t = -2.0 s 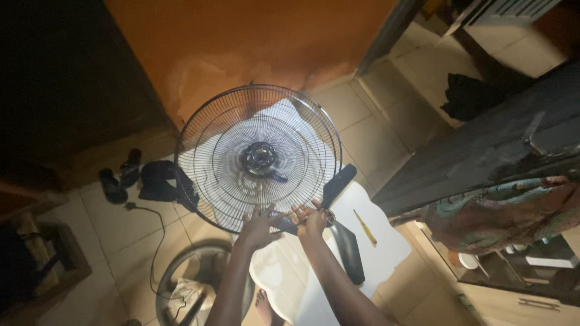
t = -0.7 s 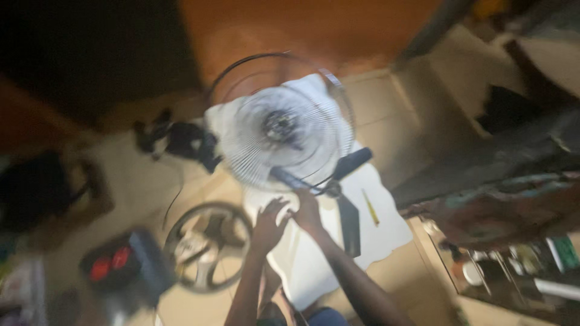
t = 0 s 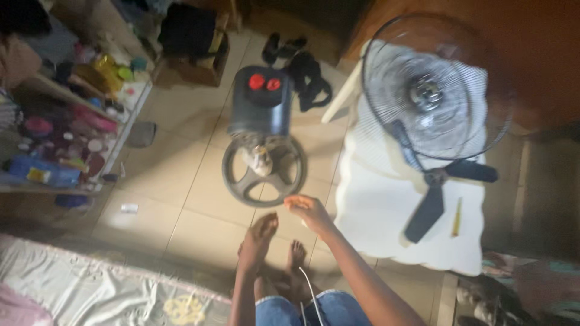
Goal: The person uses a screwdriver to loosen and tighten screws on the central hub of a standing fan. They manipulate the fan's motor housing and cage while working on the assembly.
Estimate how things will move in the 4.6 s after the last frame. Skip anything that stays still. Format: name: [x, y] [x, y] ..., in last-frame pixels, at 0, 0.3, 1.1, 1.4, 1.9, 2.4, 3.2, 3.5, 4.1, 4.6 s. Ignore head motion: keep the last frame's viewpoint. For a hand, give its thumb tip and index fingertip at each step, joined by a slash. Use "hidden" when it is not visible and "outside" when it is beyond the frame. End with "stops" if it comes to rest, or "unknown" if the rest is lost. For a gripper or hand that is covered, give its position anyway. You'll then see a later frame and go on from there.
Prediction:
yellow-handled screwdriver: [457, 219] [457, 219] [457, 219] [473, 231] [275, 164] [265, 156] [260, 152] [261, 151] [259, 153] [266, 154]
left hand: [275, 220]/[275, 213] [245, 185]/[250, 179] [249, 144]/[271, 139] [252, 141]/[273, 133] [241, 134]/[266, 132] [240, 133]/[268, 132] [240, 133]/[267, 132] [240, 133]/[267, 132] [241, 135]/[268, 135] [245, 137]/[267, 139]
right hand: [290, 202]/[286, 196] [275, 164]/[264, 163] [472, 223]/[473, 230] [467, 232]/[469, 233] [284, 185]/[274, 182] [274, 161]/[261, 166] [269, 159]/[257, 163] [269, 160]/[258, 164] [269, 160]/[253, 159] [261, 162]/[265, 153]

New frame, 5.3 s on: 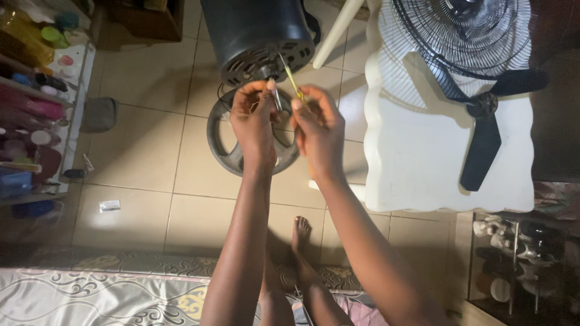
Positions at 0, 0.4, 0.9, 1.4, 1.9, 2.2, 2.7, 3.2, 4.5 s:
yellow-handled screwdriver: [295, 86] [287, 100] [287, 95] [281, 96] [293, 103] [285, 91] [288, 101] stops
left hand: [270, 84]/[265, 85] [266, 89]/[260, 84] [268, 91]/[261, 84] [269, 93]/[261, 86] [270, 96]/[260, 87] [269, 95]/[260, 86] [269, 96]/[260, 87] stops
right hand: [298, 103]/[296, 94] [300, 106]/[282, 106] [298, 106]/[284, 105] [284, 113]/[280, 106] [303, 103]/[288, 105] [292, 101]/[289, 103] [289, 99]/[277, 105] [295, 101]/[282, 105] [297, 104]/[277, 101]

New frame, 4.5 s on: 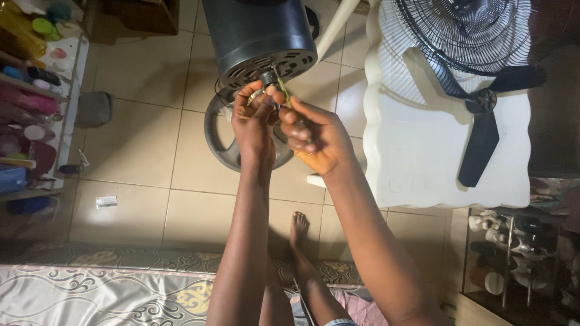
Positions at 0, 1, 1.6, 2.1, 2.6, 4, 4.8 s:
right hand: [297, 101]/[276, 98] [283, 104]/[292, 93] [290, 111]/[295, 93] [297, 111]/[282, 108] [294, 112]/[286, 105] [289, 107]/[293, 92] [294, 106]/[286, 102]

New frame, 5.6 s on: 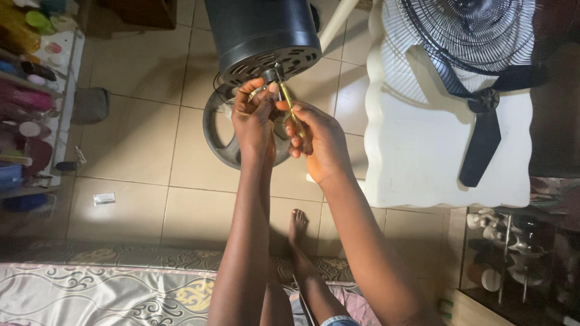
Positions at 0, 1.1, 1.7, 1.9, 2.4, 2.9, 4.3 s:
yellow-handled screwdriver: [291, 103] [291, 91] [293, 67] [301, 64] [301, 64] [297, 64] [296, 65]
right hand: [301, 108]/[284, 108] [292, 107]/[297, 91] [272, 72]/[277, 77] [278, 71]/[280, 73] [276, 73]/[279, 72] [275, 76]/[282, 76] [277, 78]/[283, 74]

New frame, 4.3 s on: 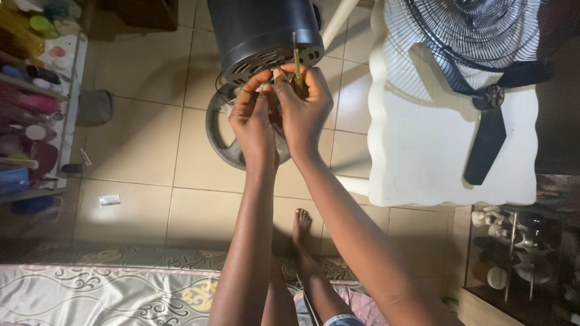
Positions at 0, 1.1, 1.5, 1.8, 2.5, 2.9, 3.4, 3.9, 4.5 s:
yellow-handled screwdriver: [296, 63] [456, 141] [466, 138] [365, 164] [303, 96] [303, 95] [310, 98] [299, 103] [302, 99]
small metal screw: [278, 70] [417, 129] [449, 143] stops
left hand: [265, 91]/[267, 76] [333, 217]/[329, 205] [328, 206]/[324, 195] [280, 144]/[291, 141] [267, 82]/[285, 86] stops
right hand: [277, 76]/[283, 73] [446, 148]/[449, 148] [463, 145]/[456, 143] [376, 149]/[355, 148] [311, 108]/[302, 104] [310, 104]/[299, 103] [310, 104]/[315, 93] [306, 110]/[296, 116] [307, 103]/[294, 105]

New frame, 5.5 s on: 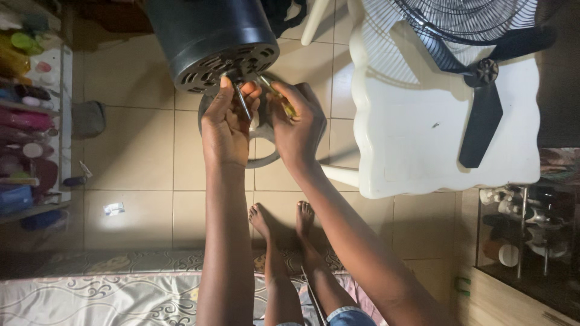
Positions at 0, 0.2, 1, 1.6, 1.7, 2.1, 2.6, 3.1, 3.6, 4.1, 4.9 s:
yellow-handled screwdriver: [277, 96] [266, 98] [264, 93] [263, 92] [263, 92] [263, 89] [271, 104] [272, 87] [263, 93] [263, 98] [271, 93]
right hand: [274, 101]/[275, 83] [270, 97]/[260, 94] [274, 97]/[264, 101] [270, 97]/[262, 101] [270, 96]/[261, 101] [270, 95]/[267, 92] [270, 93]/[261, 89] [275, 94]/[271, 76] [268, 105]/[259, 93] [266, 100]/[256, 95] [270, 102]/[271, 83]

